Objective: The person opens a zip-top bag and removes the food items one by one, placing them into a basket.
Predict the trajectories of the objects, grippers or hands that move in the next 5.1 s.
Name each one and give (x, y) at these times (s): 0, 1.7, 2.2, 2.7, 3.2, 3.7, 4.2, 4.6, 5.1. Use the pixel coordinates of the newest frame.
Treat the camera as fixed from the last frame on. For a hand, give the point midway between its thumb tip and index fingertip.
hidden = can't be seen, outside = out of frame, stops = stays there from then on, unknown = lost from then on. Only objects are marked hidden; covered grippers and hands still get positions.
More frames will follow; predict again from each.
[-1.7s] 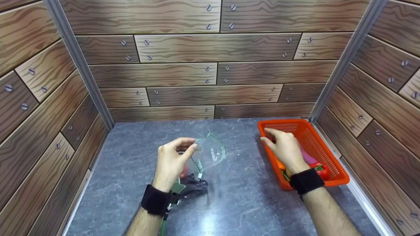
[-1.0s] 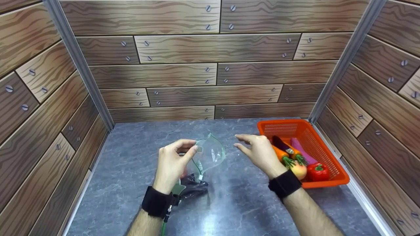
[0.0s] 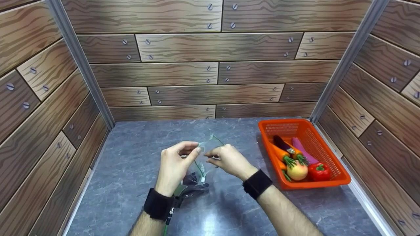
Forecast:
clear zip-top bag with green print: (198, 171) (196, 180) (196, 180) (194, 175) (193, 173) (196, 169) stops
dark purple eggplant: (196, 187) hidden (201, 179) (202, 174) (201, 165) (209, 155) (218, 146) (227, 142) (245, 136)
left hand: (206, 149) (207, 158) (206, 158) (205, 153) (204, 150) (203, 146) stops

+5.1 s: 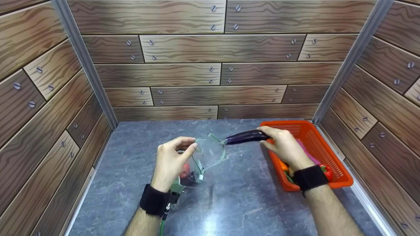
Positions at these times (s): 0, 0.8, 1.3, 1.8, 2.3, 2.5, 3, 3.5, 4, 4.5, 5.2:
dark purple eggplant: (247, 136) (283, 128) (289, 133) (291, 139) (290, 145) (289, 146) (280, 145) stops
right hand: (263, 139) (297, 134) (304, 140) (305, 146) (302, 150) (300, 151) (298, 146) (288, 138) (274, 134) (257, 137) (230, 148)

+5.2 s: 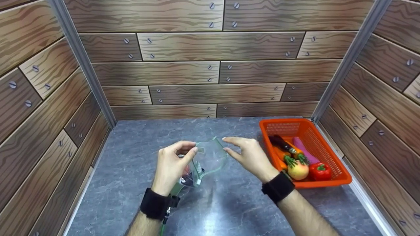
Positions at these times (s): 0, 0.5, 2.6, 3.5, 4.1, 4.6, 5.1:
clear zip-top bag with green print: (199, 167) (197, 169) (194, 179) (192, 176) (194, 172) (195, 169) (196, 166)
dark purple eggplant: (187, 182) (187, 182) hidden (202, 164) (210, 152) (217, 145) (231, 137)
left hand: (204, 149) (205, 151) (203, 161) (202, 154) (202, 149) stops
right hand: (229, 147) (215, 158) unknown

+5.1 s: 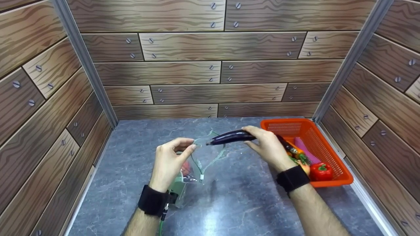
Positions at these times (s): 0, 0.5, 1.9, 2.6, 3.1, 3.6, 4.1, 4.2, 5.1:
dark purple eggplant: (232, 137) (248, 130) (288, 132) (301, 142) (303, 145) (300, 144) stops
right hand: (248, 138) (264, 133) (303, 136) (315, 148) (317, 153) (315, 149) (300, 136) (295, 134) (260, 133)

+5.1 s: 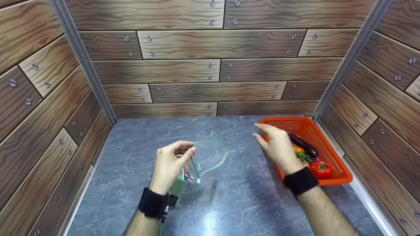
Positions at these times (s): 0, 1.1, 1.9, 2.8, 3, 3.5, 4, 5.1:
clear zip-top bag with green print: (198, 166) (197, 167) (199, 172) (202, 175) (202, 175) (207, 181) (210, 186) (207, 178)
red apple: (187, 168) (187, 168) hidden (179, 162) (180, 162) (191, 165) (198, 173) (221, 169)
left hand: (202, 149) (203, 151) (195, 153) (184, 163) (185, 164) (193, 169) (201, 177) (187, 174)
right hand: (259, 132) (221, 151) (212, 165) (211, 168) (210, 169) (210, 174) (204, 177) (226, 170)

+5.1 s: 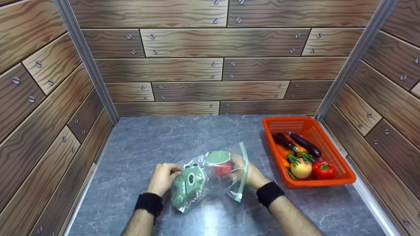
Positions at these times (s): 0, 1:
clear zip-top bag with green print: (209, 177) (189, 170)
red apple: (223, 168) (276, 148)
left hand: (189, 173) (166, 168)
right hand: (228, 170) (280, 150)

